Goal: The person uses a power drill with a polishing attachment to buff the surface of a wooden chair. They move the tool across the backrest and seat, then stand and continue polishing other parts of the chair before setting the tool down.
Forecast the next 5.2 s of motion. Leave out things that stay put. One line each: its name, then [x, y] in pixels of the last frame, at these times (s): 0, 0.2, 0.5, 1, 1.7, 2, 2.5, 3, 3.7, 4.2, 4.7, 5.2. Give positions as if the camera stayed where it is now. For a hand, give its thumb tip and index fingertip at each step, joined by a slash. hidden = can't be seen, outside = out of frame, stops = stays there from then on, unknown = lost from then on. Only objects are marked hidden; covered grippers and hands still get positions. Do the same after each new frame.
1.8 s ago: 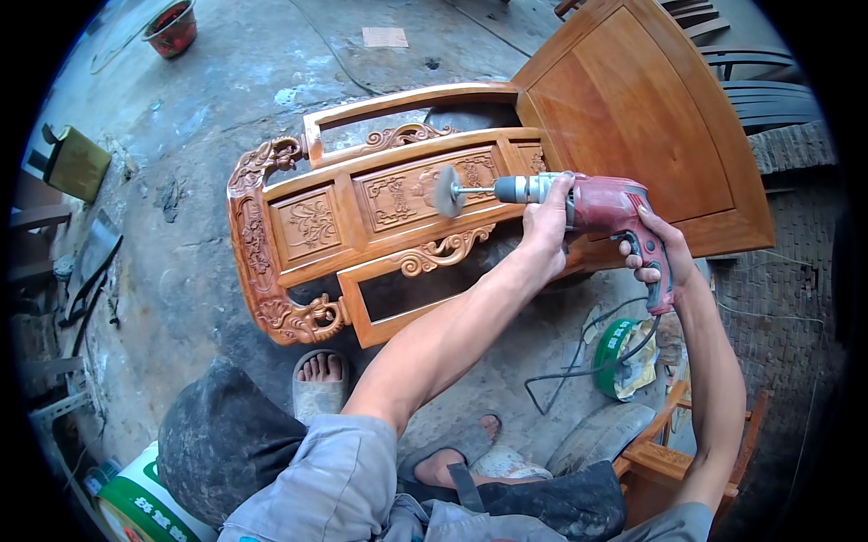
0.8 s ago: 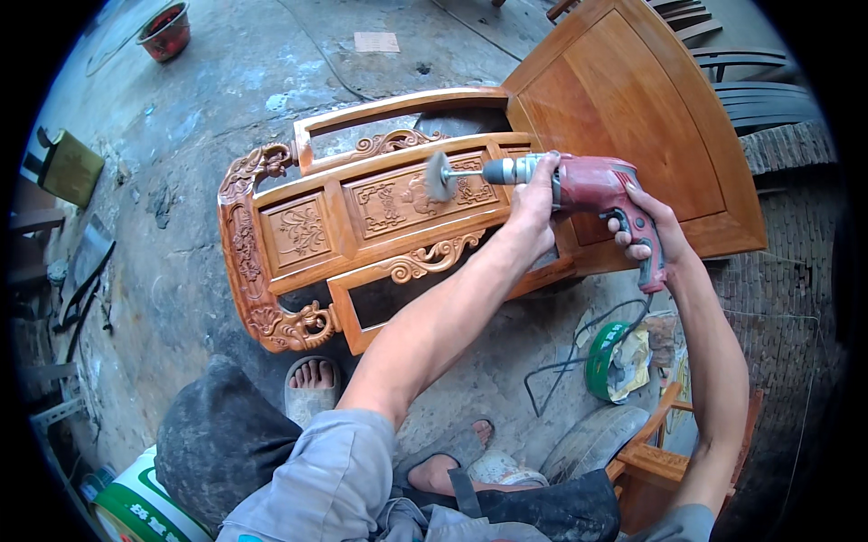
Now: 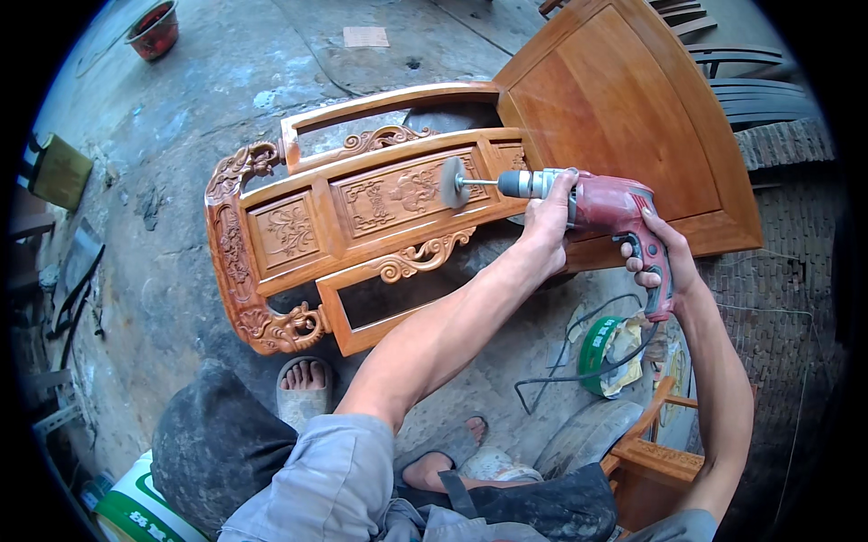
red power drill with polishing wheel: [602, 202] [606, 204] [602, 190] [606, 190] [599, 168] [605, 176] [600, 175] [600, 205] [546, 163] [539, 172] [513, 163] [509, 158]
left hand: [570, 170]/[583, 180] [574, 170]/[589, 180] [572, 158]/[586, 165] [574, 160]/[588, 169] [566, 138]/[583, 144] [573, 148]/[588, 155] [567, 142]/[583, 151] [567, 173]/[581, 183] [520, 128]/[531, 139] [515, 137]/[527, 153] [491, 127]/[507, 141] [482, 123]/[501, 134]
right hand: [649, 208]/[627, 225] [653, 210]/[631, 229] [649, 196]/[629, 214] [652, 196]/[634, 217] [647, 173]/[629, 194] [654, 180]/[635, 202] [648, 182]/[627, 202] [646, 211]/[624, 232] [594, 171]/[568, 187] [585, 182]/[556, 197] [564, 171]/[536, 188] [562, 167]/[537, 185]

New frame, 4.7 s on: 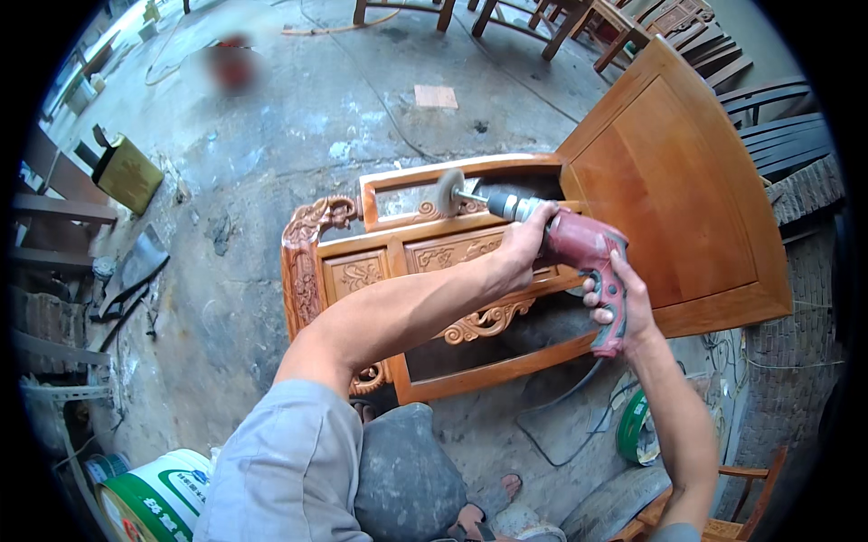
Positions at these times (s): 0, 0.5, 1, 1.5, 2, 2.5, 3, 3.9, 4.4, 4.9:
red power drill with polishing wheel: [574, 240] [570, 236] [546, 231] [498, 224] [486, 218] [477, 222] [459, 229] [449, 214] [430, 224] [444, 232]
left hand: [555, 205]/[569, 217] [548, 201]/[564, 212] [522, 196]/[538, 208] [467, 193]/[483, 204] [455, 191]/[471, 199] [448, 194]/[465, 203] [425, 204]/[441, 212] [427, 181]/[436, 192] [402, 194]/[413, 202] [415, 201]/[424, 209]
right hand: [618, 249]/[592, 265] [617, 246]/[594, 262] [594, 241]/[568, 257] [549, 229]/[521, 245] [532, 221]/[509, 235] [523, 225]/[501, 241] [506, 228]/[483, 248] [494, 219]/[468, 234] [478, 224]/[455, 242] [490, 236]/[466, 251]

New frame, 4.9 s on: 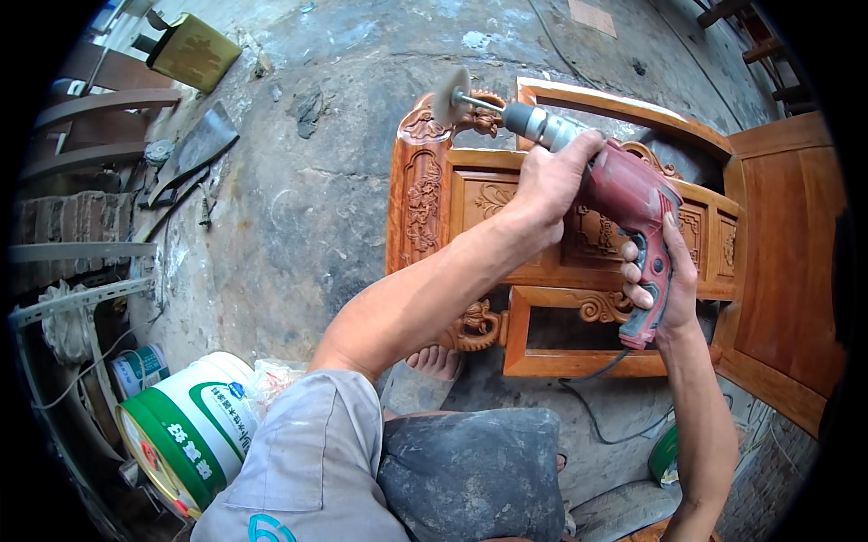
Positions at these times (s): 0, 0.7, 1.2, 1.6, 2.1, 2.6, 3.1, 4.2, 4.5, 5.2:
red power drill with polishing wheel: [617, 184] [588, 165] [599, 192] [603, 198] [585, 206] [610, 247] [607, 267] [578, 260] [577, 262] [584, 338]
left hand: [594, 133]/[594, 144] [557, 115]/[561, 129] [570, 144]/[573, 159] [571, 148]/[576, 159] [548, 158]/[561, 163] [577, 221]/[594, 215] [573, 246]/[591, 235] [534, 234]/[563, 233] [537, 236]/[559, 233] [544, 330]/[558, 315]
right hand: [671, 216]/[635, 219] [649, 189]/[610, 199] [659, 216]/[621, 226] [659, 226]/[620, 235] [647, 227]/[601, 239] [668, 271]/[631, 288] [664, 284]/[630, 301] [632, 278]/[602, 294] [631, 281]/[601, 300] [638, 361]/[602, 369]

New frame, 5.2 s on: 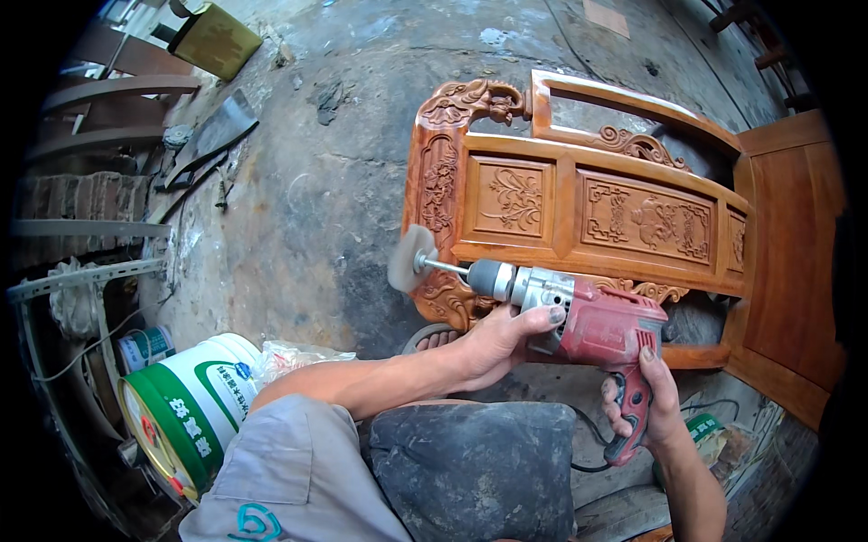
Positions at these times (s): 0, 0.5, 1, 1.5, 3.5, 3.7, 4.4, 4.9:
red power drill with polishing wheel: [597, 322] [580, 354] [583, 371] [629, 348] [672, 355] [668, 370] [702, 279] [696, 253]
left hand: [557, 310]/[571, 300] [538, 346]/[557, 331] [541, 366]/[562, 349] [586, 345]/[605, 328] [644, 343]/[654, 336] [638, 362]/[649, 357] [679, 250]/[686, 255] [674, 211]/[678, 223]
right hand: [650, 347]/[614, 356] [628, 376]/[595, 380] [633, 394]/[602, 397] [681, 361]/[651, 376] [715, 369]/[683, 378] [714, 378]/[684, 390] [741, 300]/[713, 312] [736, 271]/[707, 284]

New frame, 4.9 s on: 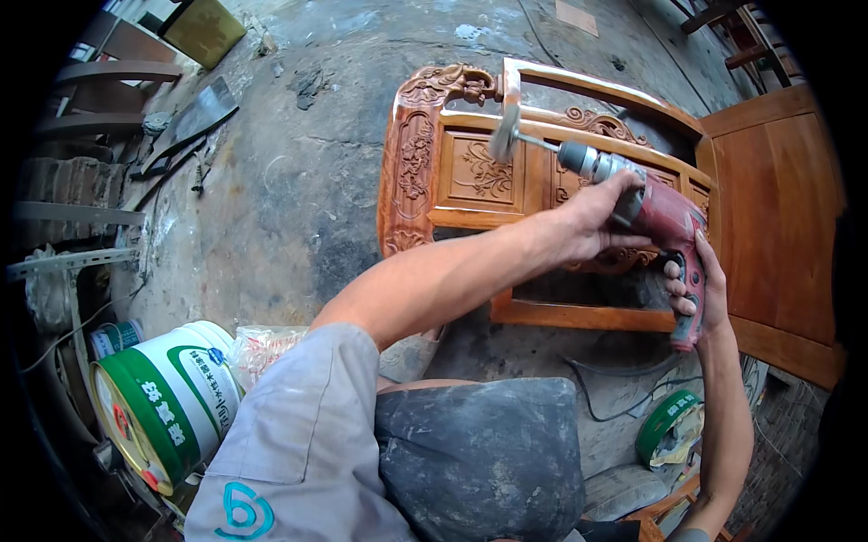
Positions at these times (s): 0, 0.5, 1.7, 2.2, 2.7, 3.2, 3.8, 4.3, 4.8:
red power drill with polishing wheel: [662, 217] [660, 230] [628, 200] [611, 194] [614, 207] [587, 215] [583, 259] [571, 256] [547, 178]
left hand: [638, 178]/[642, 192] [635, 202]/[643, 210] [595, 164]/[607, 178] [578, 156]/[591, 170] [585, 173]/[593, 184] [550, 185]/[563, 193] [543, 235]/[560, 238] [527, 229]/[542, 233] [517, 130]/[536, 150]
right hand: [702, 232]/[675, 246] [703, 245]/[677, 260] [677, 219]/[647, 236] [658, 207]/[631, 227] [660, 223]/[629, 240] [639, 229]/[607, 253] [641, 267]/[611, 292] [624, 257]/[593, 283] [603, 204]/[563, 219]

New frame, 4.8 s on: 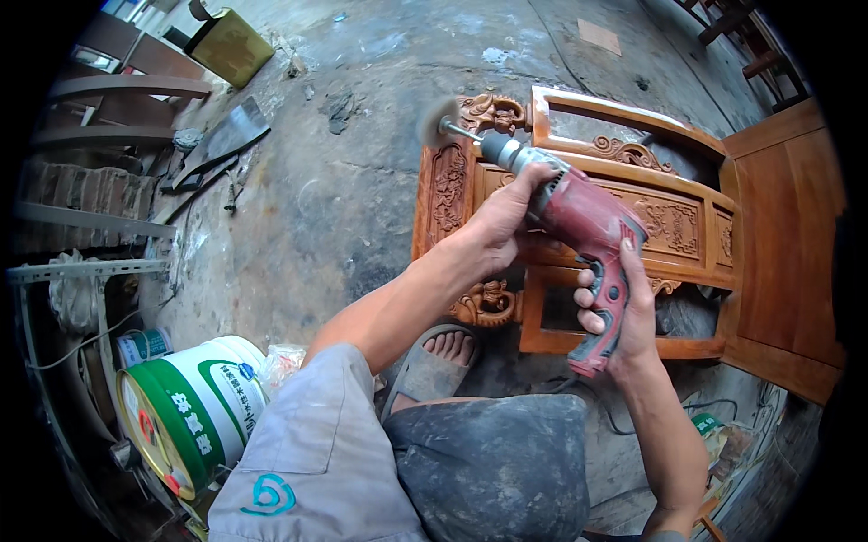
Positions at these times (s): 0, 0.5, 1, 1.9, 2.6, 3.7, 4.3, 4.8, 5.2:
red power drill with polishing wheel: [580, 214] [667, 287] [685, 314] [654, 285] [641, 242] [650, 243] [656, 236] [645, 234] [629, 251]
left hand: [552, 166]/[569, 184] [648, 205]/[656, 235] [711, 242]/[692, 287] [685, 280]/[656, 267] [680, 258]/[653, 248] [689, 255]/[668, 254] [687, 240]/[667, 239] [679, 245]/[655, 244] [666, 262]/[640, 254]
right hand: [632, 240]/[594, 254] [655, 393]/[690, 320] [652, 393]/[717, 340] [595, 348]/[683, 304] [584, 284]/[656, 252] [596, 281]/[657, 251] [616, 282]/[669, 239] [598, 278]/[657, 240] [574, 299]/[645, 255]

